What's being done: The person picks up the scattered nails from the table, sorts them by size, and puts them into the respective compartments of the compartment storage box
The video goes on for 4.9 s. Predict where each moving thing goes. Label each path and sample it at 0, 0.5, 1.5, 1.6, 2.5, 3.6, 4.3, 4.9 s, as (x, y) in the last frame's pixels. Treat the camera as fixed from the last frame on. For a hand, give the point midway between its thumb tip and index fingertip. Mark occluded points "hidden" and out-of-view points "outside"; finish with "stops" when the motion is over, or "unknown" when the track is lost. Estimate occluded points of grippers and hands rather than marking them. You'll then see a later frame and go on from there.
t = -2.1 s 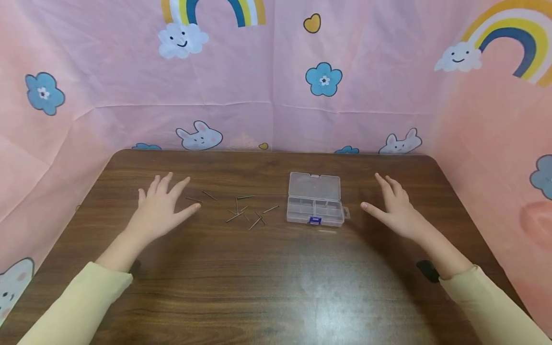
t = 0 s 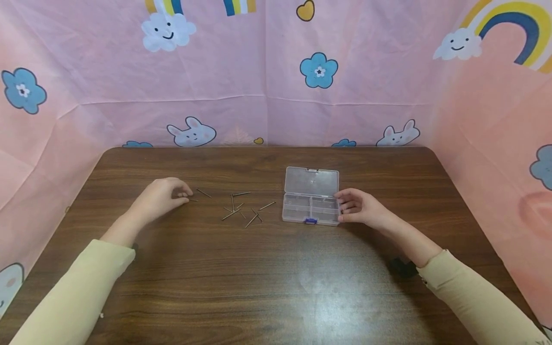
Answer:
thin metal nail: (190, 199) (193, 198) (233, 189) (239, 188) (285, 190) (294, 200) (291, 203) (291, 203)
left hand: (181, 197) (181, 197) (219, 189) (224, 188) (272, 189) (286, 196) (262, 191) (229, 187)

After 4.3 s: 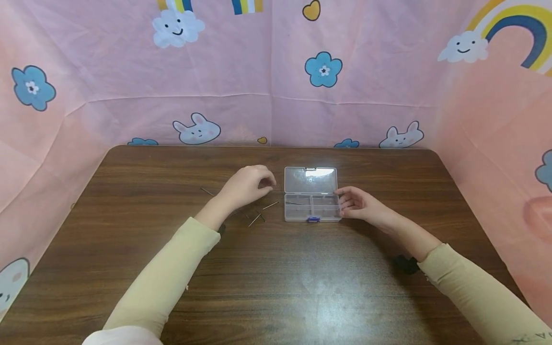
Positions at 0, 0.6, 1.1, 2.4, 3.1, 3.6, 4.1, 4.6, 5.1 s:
thin metal nail: (208, 191) hidden hidden (206, 184) (212, 187) (233, 183) (252, 179) (268, 182) (286, 187)
left hand: (264, 187) (232, 182) (212, 176) (201, 186) (204, 186) (222, 182) (241, 180) (257, 182) (274, 185)

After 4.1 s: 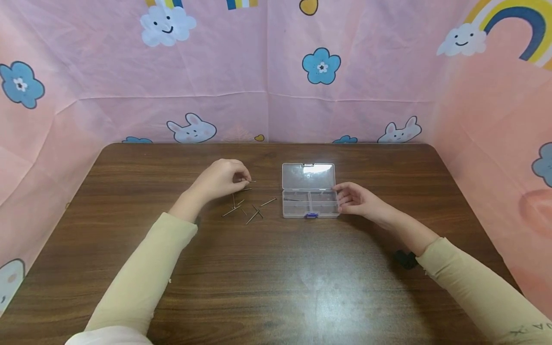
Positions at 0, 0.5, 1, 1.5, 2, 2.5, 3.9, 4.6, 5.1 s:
thin metal nail: (250, 181) (267, 183) (286, 188) (298, 192) (299, 196) (298, 201) stops
left hand: (239, 182) (255, 183) (273, 186) (285, 192) (287, 195) (278, 189) (228, 191) stops

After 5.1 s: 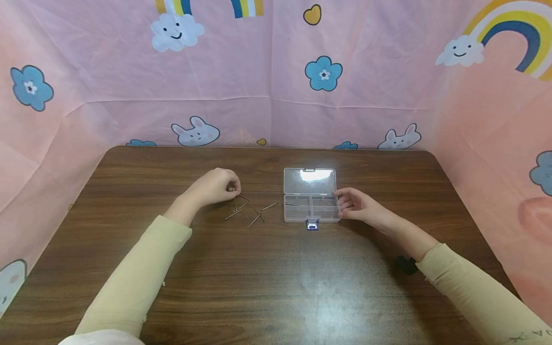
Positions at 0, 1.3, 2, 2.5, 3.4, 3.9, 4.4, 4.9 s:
thin metal nail: (244, 197) (262, 184) (288, 193) (298, 198) (296, 202) hidden hidden hidden
left hand: (229, 193) (247, 185) (271, 190) (281, 197) (282, 196) (269, 192) (263, 200) (262, 205)

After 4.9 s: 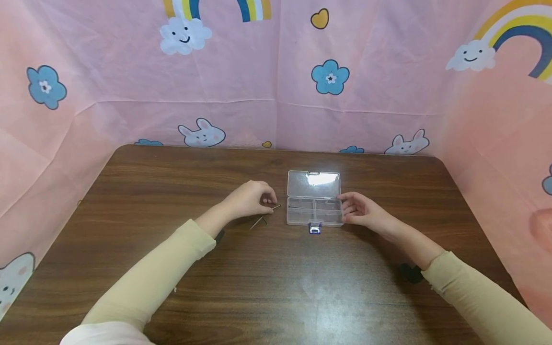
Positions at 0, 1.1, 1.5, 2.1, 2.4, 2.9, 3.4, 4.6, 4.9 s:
thin metal nail: (273, 208) (273, 206) (279, 197) (293, 198) (301, 200) (304, 203) (301, 207) stops
left hand: (266, 208) (259, 204) (263, 197) (278, 197) (285, 199) (290, 202) (291, 203) (257, 191) (250, 192)

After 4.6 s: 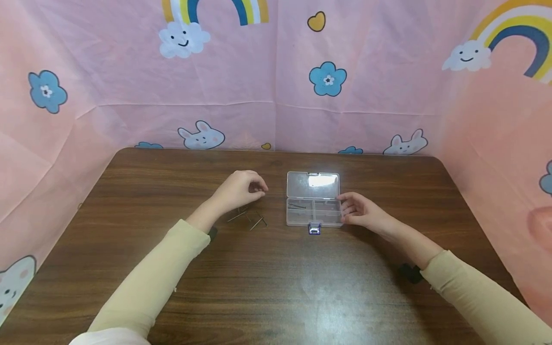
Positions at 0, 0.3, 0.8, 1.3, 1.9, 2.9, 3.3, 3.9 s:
thin metal nail: (238, 206) (238, 206) (238, 206) (238, 206) (238, 204) (247, 198) (260, 193) (278, 196)
left hand: (256, 192) (250, 193) (236, 197) (232, 199) (229, 201) (231, 196) (242, 193) (262, 194)

